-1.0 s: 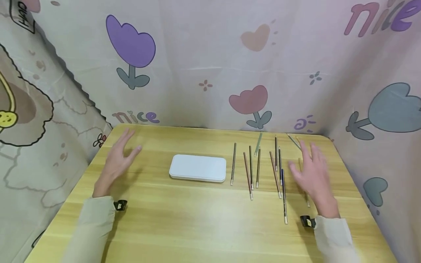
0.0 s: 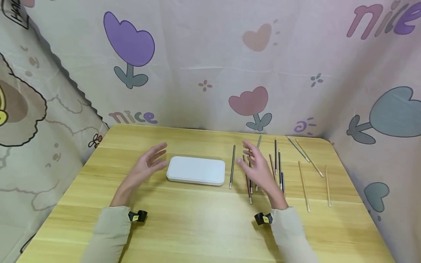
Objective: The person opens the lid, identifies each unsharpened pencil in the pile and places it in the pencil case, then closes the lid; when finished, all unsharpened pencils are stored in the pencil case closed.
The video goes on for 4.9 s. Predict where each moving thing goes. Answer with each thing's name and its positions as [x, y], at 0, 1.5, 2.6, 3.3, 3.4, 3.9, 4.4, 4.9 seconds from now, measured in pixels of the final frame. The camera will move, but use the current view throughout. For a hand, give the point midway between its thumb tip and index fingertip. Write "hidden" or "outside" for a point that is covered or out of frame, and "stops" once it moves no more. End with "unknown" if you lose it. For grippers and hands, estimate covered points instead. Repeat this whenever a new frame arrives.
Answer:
left hand: [160, 154] [173, 170] [170, 170] stops
right hand: [237, 151] [212, 175] [213, 168] [221, 150] [221, 148] [220, 145] [219, 149] [219, 149]

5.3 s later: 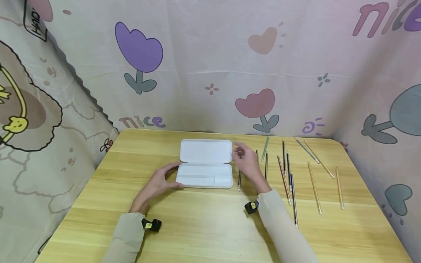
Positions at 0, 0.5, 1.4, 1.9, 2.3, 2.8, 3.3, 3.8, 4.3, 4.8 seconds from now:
yellow pencil: [315, 188] [315, 188] [315, 188] [309, 188] [306, 188] [309, 187] [309, 180] [287, 172] [262, 168] [234, 165]
right hand: [230, 149] [248, 157] [309, 165] [311, 177] [303, 182] [305, 180] [302, 173] [286, 175] [264, 173] [238, 170]

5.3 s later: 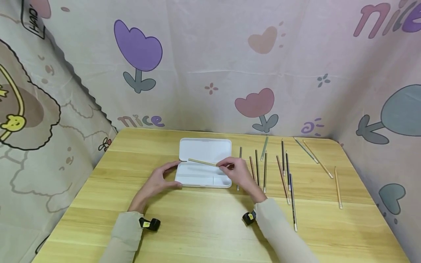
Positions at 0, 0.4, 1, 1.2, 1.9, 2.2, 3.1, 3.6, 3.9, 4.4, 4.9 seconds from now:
yellow pencil: [211, 164] [204, 167] [201, 171] stops
dark blue pencil: [293, 202] [293, 202] [293, 202] [293, 202] [293, 202] [293, 202] [294, 202] [298, 202] [296, 197] [276, 182] [252, 174]
right hand: [214, 168] [206, 169] [203, 172] [204, 172] [228, 167] [246, 171] [291, 201] [296, 203] [294, 201] [276, 189] [255, 180]

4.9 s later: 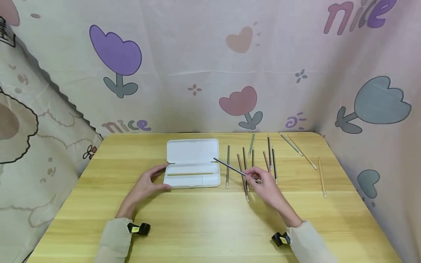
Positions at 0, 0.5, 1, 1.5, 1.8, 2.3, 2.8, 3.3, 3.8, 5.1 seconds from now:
dark blue pencil: [238, 171] [219, 168] [205, 168] [194, 171] stops
red pencil: [269, 172] [269, 172] [269, 172] [269, 172] [269, 172] [269, 172] [269, 172] [269, 172] [269, 175] [264, 165]
right hand: [242, 177] [224, 167] [213, 167] [204, 170] [202, 172] [205, 168] [226, 172] [260, 174] [269, 183] [267, 178]

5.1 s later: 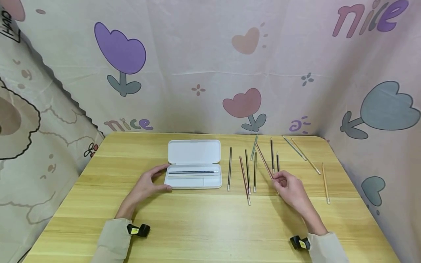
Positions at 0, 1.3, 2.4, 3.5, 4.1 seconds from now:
red pencil: [268, 168] [219, 163] [194, 174] stops
right hand: [270, 181] [227, 169] [201, 172] [226, 168] [244, 172]

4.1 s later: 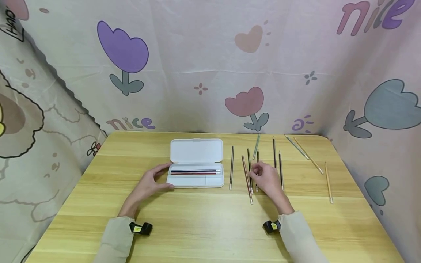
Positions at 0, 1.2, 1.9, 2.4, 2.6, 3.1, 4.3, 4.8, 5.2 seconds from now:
dark green pencil: [250, 171] [249, 171] [245, 165] [228, 169] [222, 166] [206, 165] [195, 169] stops
right hand: [247, 171] [248, 176] [245, 170] [236, 170] [230, 167] [213, 165] [209, 168] [227, 169] [234, 180]

